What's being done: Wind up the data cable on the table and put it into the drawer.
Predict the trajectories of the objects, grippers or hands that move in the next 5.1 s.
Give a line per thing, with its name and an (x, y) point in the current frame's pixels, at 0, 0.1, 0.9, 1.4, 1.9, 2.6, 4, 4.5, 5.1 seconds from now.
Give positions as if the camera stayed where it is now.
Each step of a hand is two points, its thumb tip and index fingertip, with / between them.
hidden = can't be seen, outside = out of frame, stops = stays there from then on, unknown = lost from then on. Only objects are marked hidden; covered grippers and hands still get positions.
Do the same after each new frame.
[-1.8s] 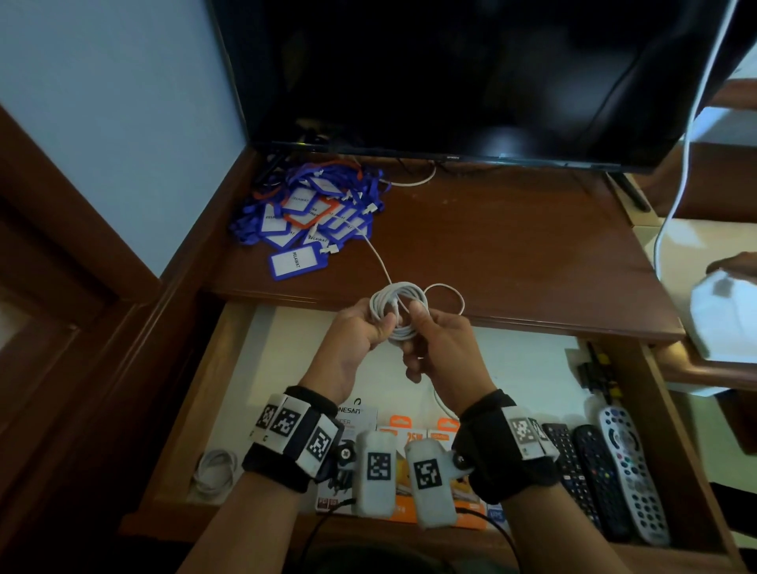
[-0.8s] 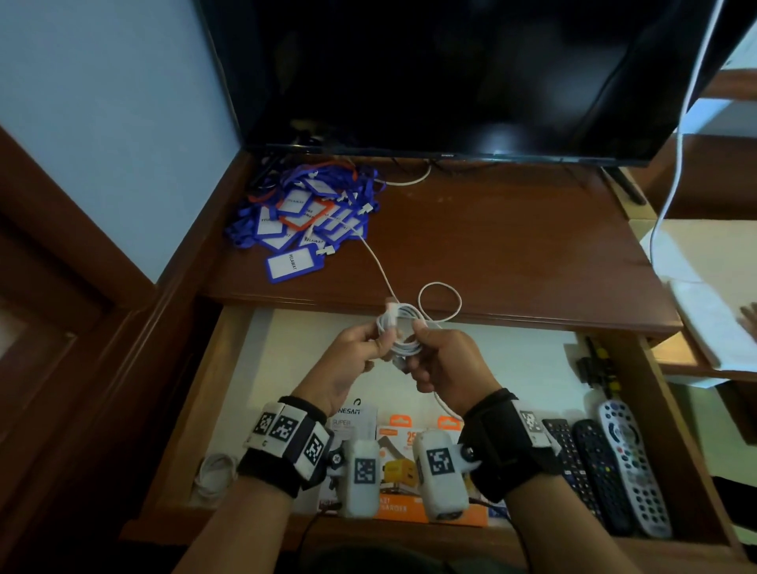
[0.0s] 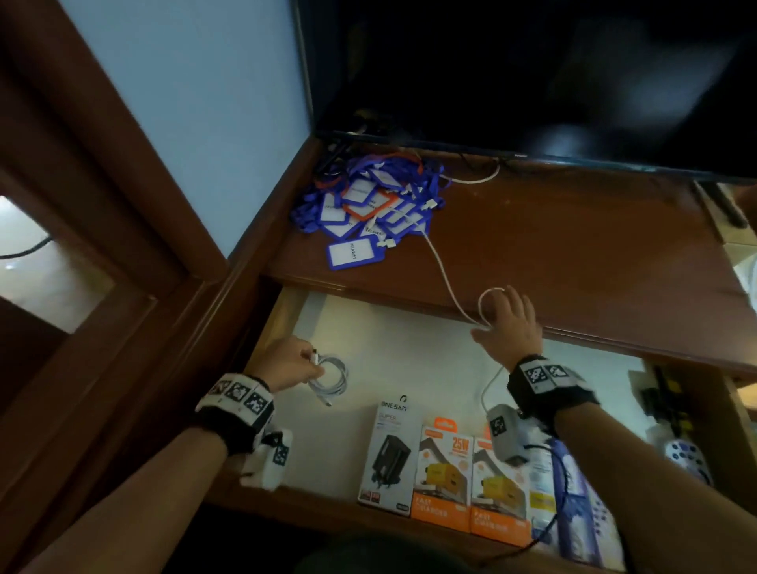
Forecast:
white data cable: (329, 375) (307, 377) hidden hidden hidden (273, 417) hidden hidden hidden
white data cable: (473, 317) (474, 319) (479, 318) (457, 314) (481, 284) (506, 296) (499, 297) (471, 300) (405, 326)
left hand: (324, 372)/(317, 369) (306, 368)/(305, 359) (296, 409)/(318, 388) (299, 408)/(305, 401) (442, 322)/(451, 252) (350, 248)/(357, 269) (444, 311)/(443, 347) (413, 271)/(385, 288) (402, 238)/(410, 263)
right hand: (475, 333)/(494, 296) (477, 336)/(486, 299) (491, 336)/(488, 317) (477, 317)/(478, 329) (493, 284)/(505, 301) (595, 320)/(604, 332) (553, 275)/(559, 296) (512, 329)/(530, 337) (429, 349)/(435, 364)

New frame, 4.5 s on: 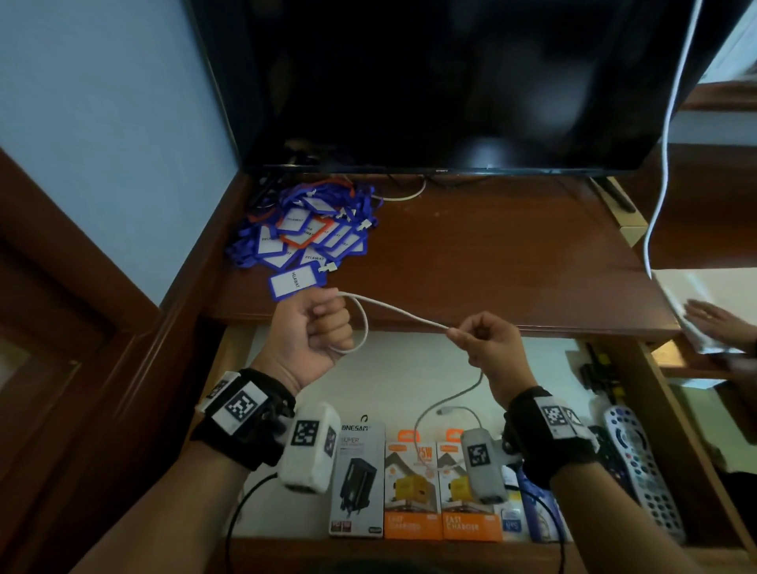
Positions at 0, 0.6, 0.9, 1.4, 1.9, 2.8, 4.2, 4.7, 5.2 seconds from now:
white data cable: (402, 311) (344, 346) (377, 330) (396, 343) (399, 348) (343, 329) (361, 299) (367, 330) (383, 360)
left hand: (340, 293)/(316, 313) (329, 262)/(338, 285) (364, 288)/(375, 321) (378, 302)/(387, 332) (383, 310)/(377, 333) (308, 253)/(332, 266) (326, 279)/(337, 295) (372, 306)/(384, 322) (386, 323)/(391, 355)
right hand: (447, 332)/(463, 337) (372, 365)/(379, 379) (391, 317)/(396, 340) (407, 309)/(402, 318) (398, 310)/(407, 334) (373, 367)/(383, 377) (422, 348)/(429, 355) (378, 355)/(382, 371) (398, 335)/(394, 338)

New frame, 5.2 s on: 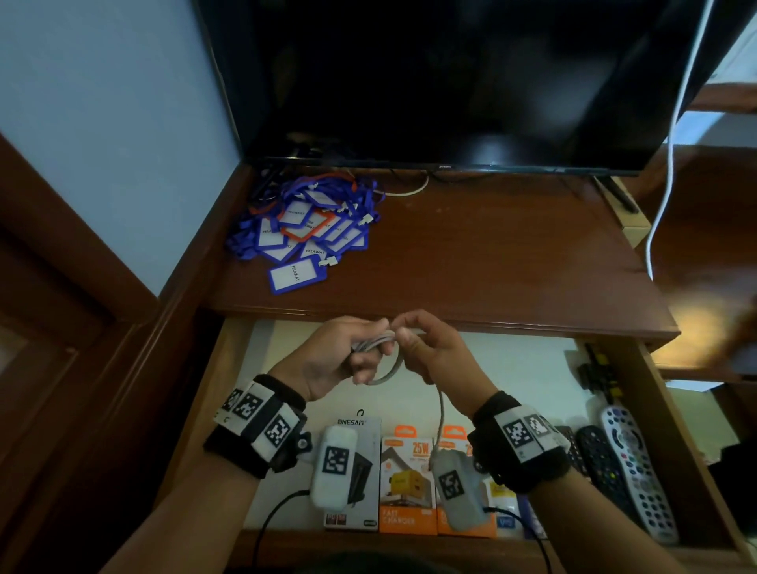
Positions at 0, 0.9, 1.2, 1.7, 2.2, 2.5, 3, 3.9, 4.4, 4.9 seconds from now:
white data cable: (382, 355) (396, 342) (391, 349) (377, 364) (389, 351) (388, 346) (379, 354) (366, 344) (385, 343) (386, 351)
left hand: (385, 318)/(390, 350) (395, 343)/(395, 308) (382, 339)/(389, 335) (369, 355)/(376, 353) (379, 342)/(386, 339) (379, 338)/(380, 322) (371, 346)/(374, 333) (354, 336)/(345, 320) (373, 333)/(376, 334) (371, 346)/(379, 352)
right hand: (398, 331)/(394, 333) (413, 331)/(408, 349) (408, 338)/(404, 354) (416, 336)/(420, 339) (405, 337)/(390, 345) (394, 349)/(395, 339) (393, 363)/(393, 338) (405, 349)/(424, 360) (415, 353)/(410, 357) (397, 360)/(410, 365)

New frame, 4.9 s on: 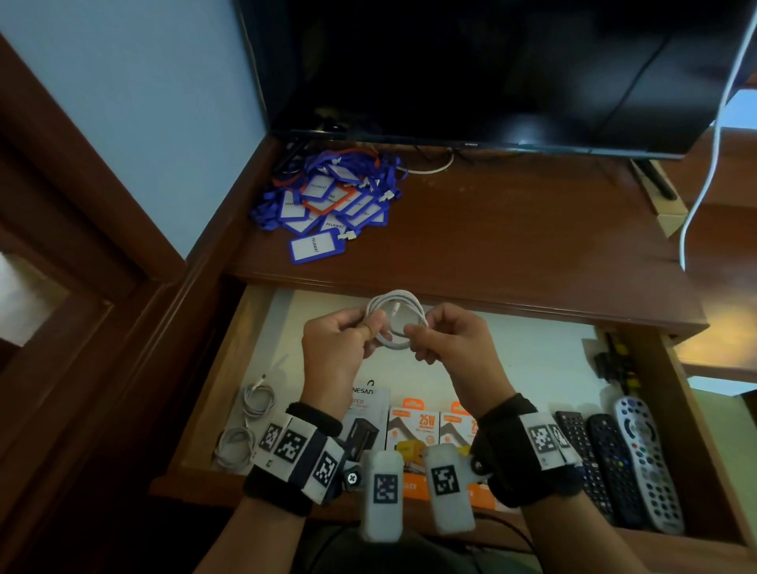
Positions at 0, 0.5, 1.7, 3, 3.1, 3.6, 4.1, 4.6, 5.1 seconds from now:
white data cable: (396, 318) (396, 322) (407, 329) (422, 302) (426, 302) (415, 304) (406, 324) (378, 344) (361, 325)
left hand: (382, 312)/(389, 319) (380, 313)/(382, 312) (395, 325)/(395, 333) (401, 304)/(400, 299) (404, 313)/(407, 312) (381, 307)/(385, 310) (393, 335)/(408, 326) (361, 357)/(379, 341) (353, 321)/(355, 328)
right hand: (407, 327)/(420, 334) (406, 338)/(401, 341) (420, 340)/(413, 338) (437, 306)/(434, 318) (441, 307)/(436, 317) (432, 309)/(427, 320) (422, 319)/(414, 328) (388, 335)/(383, 342) (378, 317)/(372, 328)

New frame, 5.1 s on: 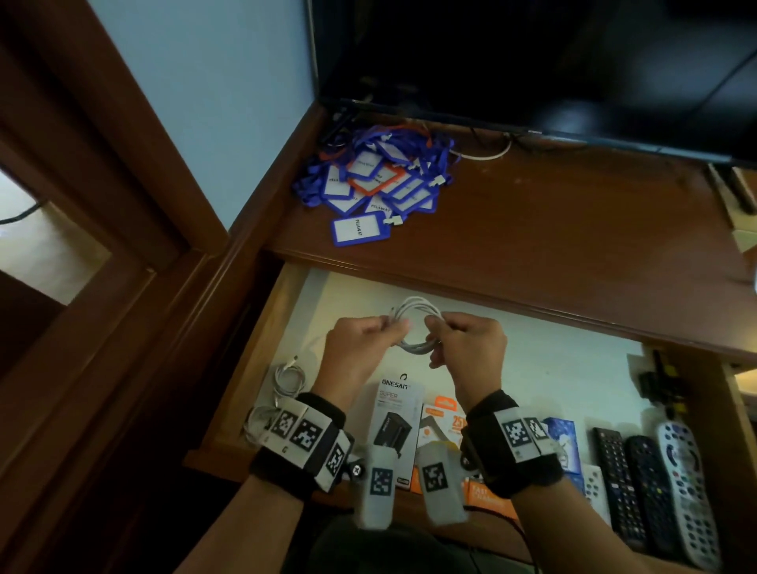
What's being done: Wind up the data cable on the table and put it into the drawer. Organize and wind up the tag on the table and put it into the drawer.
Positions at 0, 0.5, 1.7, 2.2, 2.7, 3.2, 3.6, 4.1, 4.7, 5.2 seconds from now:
white data cable: (415, 324) (433, 344) (307, 342) (310, 344) hidden hidden hidden (324, 348) stops
blue badge tag with lanyard: (358, 228) (358, 228) (358, 228) (377, 252) (407, 254) (511, 247) outside (585, 375) (480, 373) (474, 332)
left hand: (408, 319)/(408, 326) (427, 346)/(433, 343) (308, 339)/(304, 342) (303, 361)/(316, 331) (331, 327)/(327, 298) (421, 287)/(433, 247) (414, 290)/(428, 248) (498, 311)/(496, 325) (492, 357)/(503, 345) (477, 326)/(485, 276)
right hand: (433, 317)/(428, 329) (436, 336)/(439, 357) (364, 284)/(373, 227) (379, 283)/(385, 242) (403, 259)/(405, 257) (512, 262)/(507, 243) outside/(751, 328) (570, 376)/(575, 367) (533, 348)/(530, 330) (479, 353)/(471, 342)

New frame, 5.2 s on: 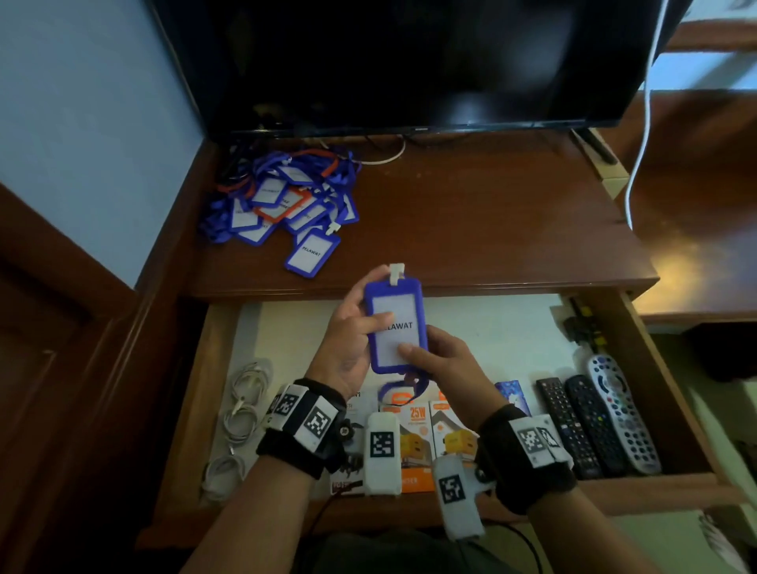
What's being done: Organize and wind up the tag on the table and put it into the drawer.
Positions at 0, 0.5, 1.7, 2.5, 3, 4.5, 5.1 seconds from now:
blue badge tag with lanyard: (395, 324) (415, 330) (394, 297) (445, 397) (433, 324) (384, 352) (295, 350)
left hand: (395, 318)/(391, 271) (390, 316)/(388, 292) (376, 307)/(379, 313) (420, 373)/(419, 379) (398, 322)/(411, 320) (349, 348)/(364, 334) (265, 355)/(274, 352)
right hand: (400, 343)/(395, 335) (442, 334)/(438, 344) (402, 358)/(407, 385) (446, 328)/(455, 353) (440, 354)/(445, 372) (376, 357)/(375, 357) (333, 338)/(330, 359)

